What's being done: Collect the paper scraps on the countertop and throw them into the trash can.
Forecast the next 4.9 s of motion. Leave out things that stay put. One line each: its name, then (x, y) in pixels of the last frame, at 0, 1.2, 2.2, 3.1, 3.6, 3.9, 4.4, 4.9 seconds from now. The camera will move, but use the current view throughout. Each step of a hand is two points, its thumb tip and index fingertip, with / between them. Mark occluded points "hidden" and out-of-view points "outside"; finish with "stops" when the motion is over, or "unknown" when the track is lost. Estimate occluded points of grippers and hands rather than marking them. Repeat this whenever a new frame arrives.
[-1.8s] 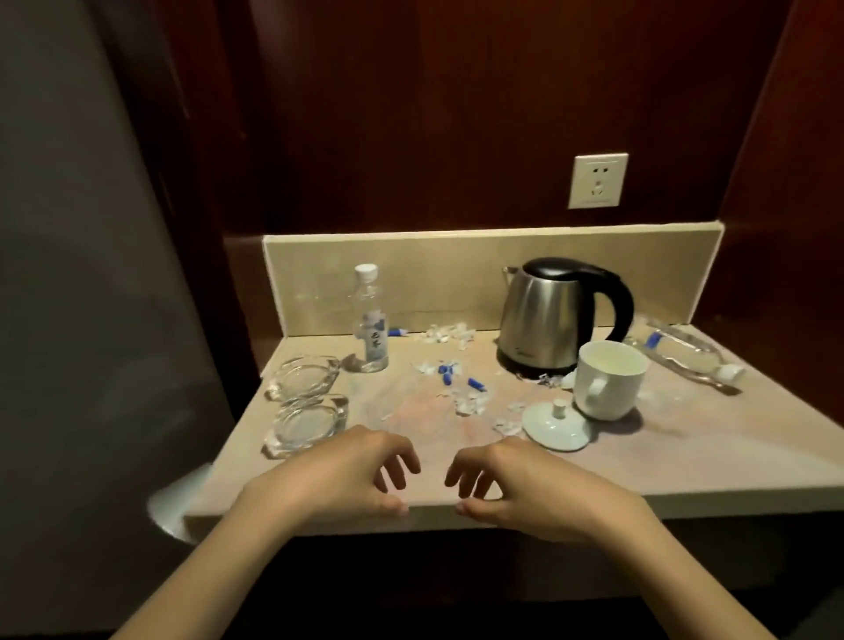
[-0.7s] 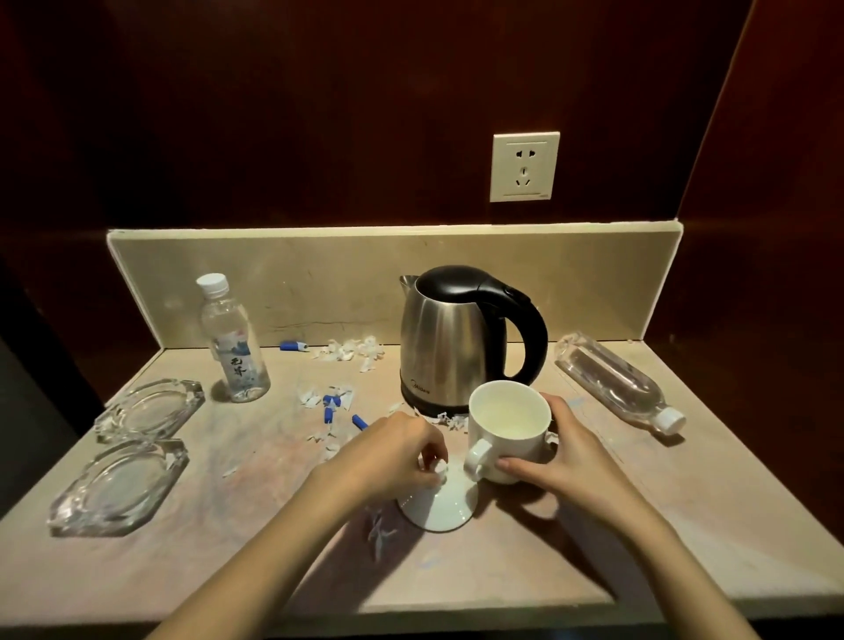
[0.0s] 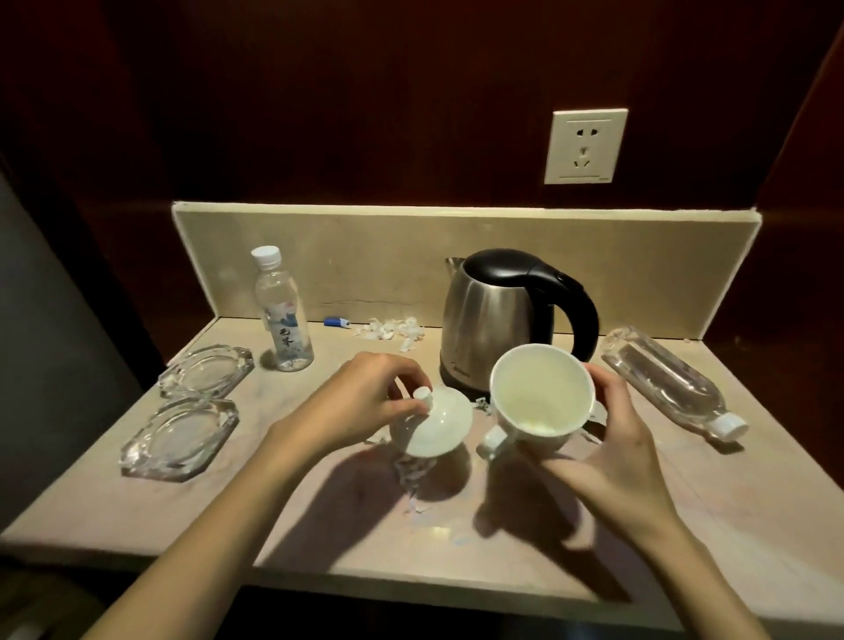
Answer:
white ceramic mug: (541, 401) (258, 398) (266, 368) stops
white ceramic mug lid: (431, 420) (122, 436) (136, 507) (259, 473) (255, 452) stops
steel electric kettle with black handle: (504, 319) (504, 319) (504, 319) (504, 319) (504, 319) (504, 319) (503, 325) (509, 299)
left hand: (429, 406)/(430, 398) (106, 417)/(115, 402) (115, 489)/(137, 470) (249, 452)/(259, 434) (317, 396)/(322, 383) (415, 413)/(420, 408) (432, 418)/(433, 409) (423, 415)/(420, 407)
right hand: (513, 460)/(559, 369) (223, 428)/(274, 359) (234, 394)/(285, 343) (341, 391)/(342, 371) (459, 400)/(452, 396) (583, 344)/(587, 341) (557, 303)/(558, 324) (559, 269)/(574, 306)

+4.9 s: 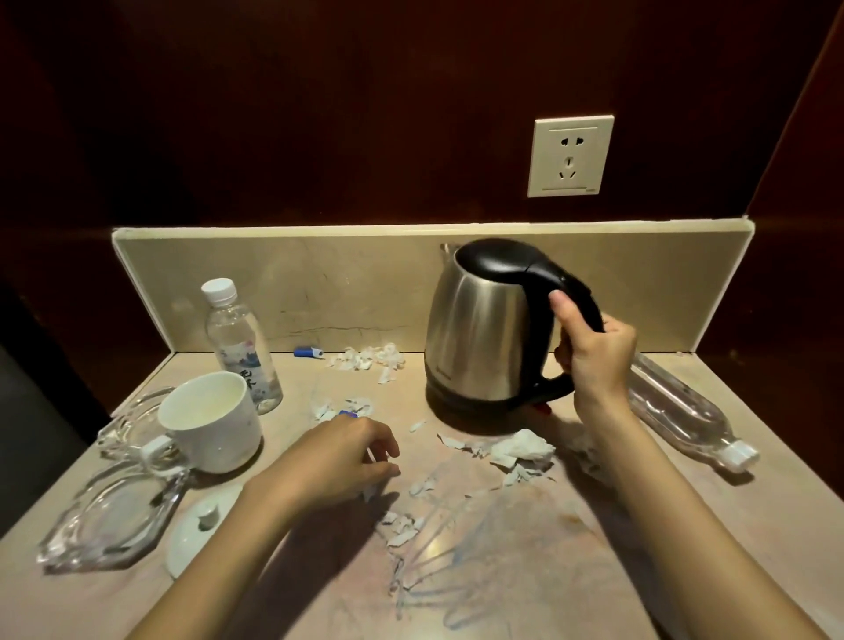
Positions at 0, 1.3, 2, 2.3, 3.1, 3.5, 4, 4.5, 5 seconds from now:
steel electric kettle with black handle: (494, 327) (790, 288) (753, 328) (743, 373) (764, 403) stops
clear water bottle with orange and green label: (682, 412) (672, 405) (605, 405) (556, 404) (504, 312) (469, 333) (427, 344) (314, 332) (275, 329)
left hand: (406, 466)/(401, 453) (601, 379)/(628, 339) (561, 385)/(581, 356) (510, 385)/(532, 357) (507, 364)/(503, 336) (471, 372)/(486, 363) (447, 415)/(436, 370) (253, 510)/(260, 485) (232, 505)/(238, 491)
right hand: (549, 296)/(568, 337) outside (840, 307)/(841, 354) (829, 364)/(818, 404) outside (549, 375)/(571, 343) (412, 379)/(437, 356) (302, 363)/(340, 326) (271, 352)/(299, 320)

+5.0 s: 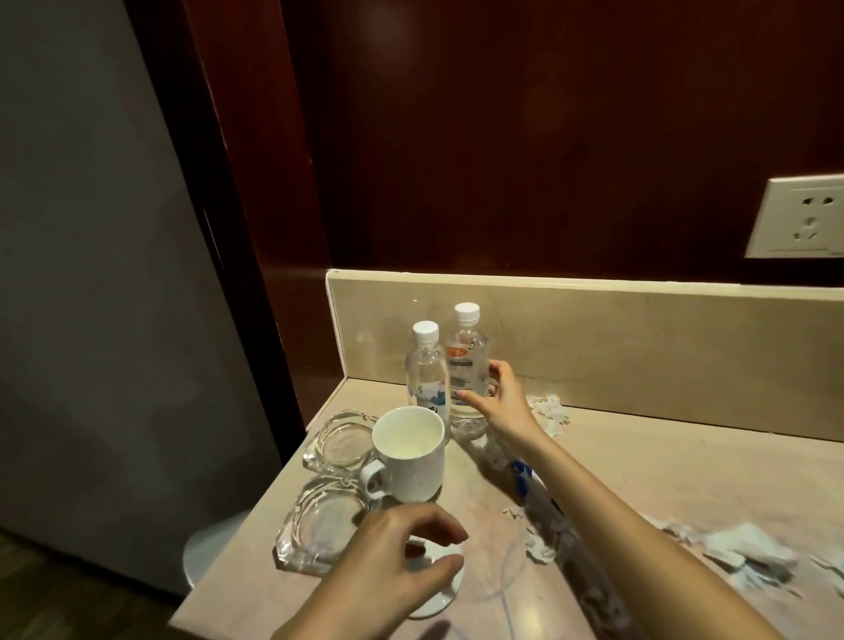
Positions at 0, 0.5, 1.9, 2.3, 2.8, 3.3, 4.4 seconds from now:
clear water bottle with orange and green label: (467, 372) (440, 371) stops
large bunch of white paper scraps with blue bits: (525, 478) hidden (533, 468) (544, 501) (666, 524) (628, 531) (615, 529)
left hand: (462, 547)/(468, 534) (480, 534)/(486, 524) (518, 490)/(510, 439) (567, 529)/(516, 435) (686, 590)/(638, 479) (590, 573)/(559, 468) (602, 558)/(603, 502)
right hand: (455, 392)/(476, 364) (427, 401)/(449, 368) (533, 428)/(525, 410) (552, 501)/(531, 484) (790, 522)/(786, 499) (651, 502)/(632, 469) (614, 563)/(596, 488)

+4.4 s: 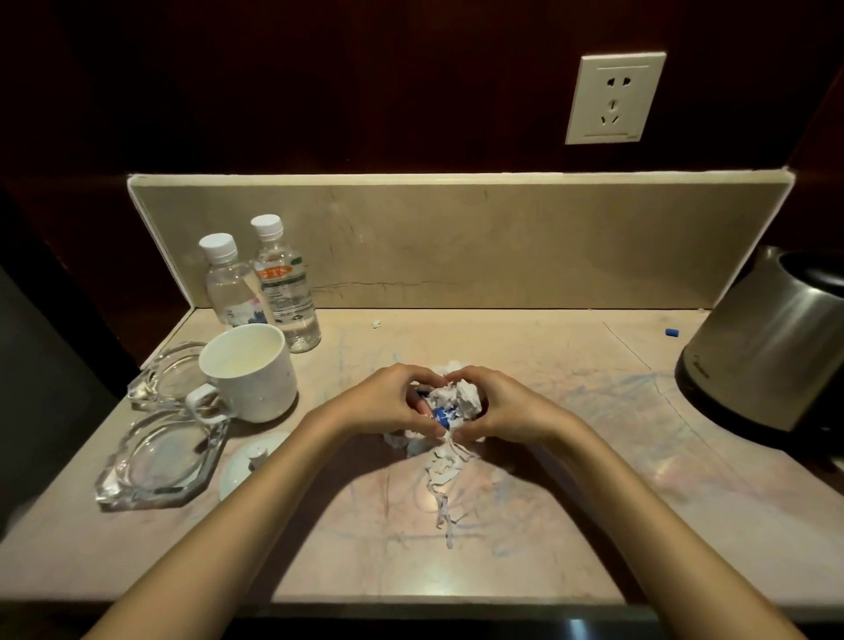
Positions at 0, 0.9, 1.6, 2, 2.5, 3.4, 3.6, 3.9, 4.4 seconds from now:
large bunch of white paper scraps with blue bits: (446, 404) (426, 398) (424, 402) (430, 395) (431, 400) (412, 390) (386, 404) (312, 457) outside
left hand: (442, 431)/(448, 385) (422, 410)/(420, 384) (418, 410)/(421, 389) (421, 407)/(424, 391) (419, 408)/(423, 391) (401, 389)/(397, 370) (373, 405)/(363, 385) (296, 456)/(290, 421) outside
right hand: (452, 433)/(442, 375) (429, 411)/(436, 381) (422, 418)/(432, 399) (430, 416)/(442, 407) (429, 414)/(437, 393) (414, 390)/(417, 387) (389, 404)/(396, 404) (313, 455)/(320, 454) outside

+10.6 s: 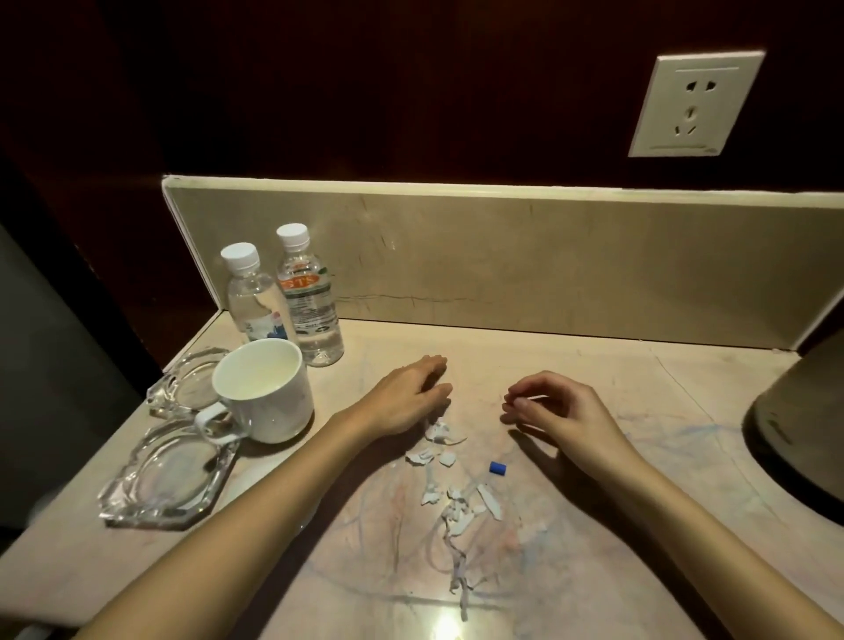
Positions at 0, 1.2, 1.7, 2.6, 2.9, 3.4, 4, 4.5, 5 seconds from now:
small bunch of white paper scraps: (452, 495) (452, 495) (453, 539) (461, 522) (469, 513) (417, 514) outside outside outside
small blue plastic piece: (497, 468) (497, 468) (505, 526) (483, 523) hidden hidden hidden hidden hidden
left hand: (449, 383)/(445, 355) (434, 516)/(446, 468) (435, 597)/(422, 473) (452, 569)/(464, 489) (458, 533)/(460, 514) (399, 535)/(401, 525) outside outside outside
right hand: (514, 404)/(509, 399) (478, 481)/(465, 475) (471, 626)/(482, 512) (467, 566)/(458, 498) (452, 537)/(455, 517) (403, 543)/(405, 532) outside outside outside

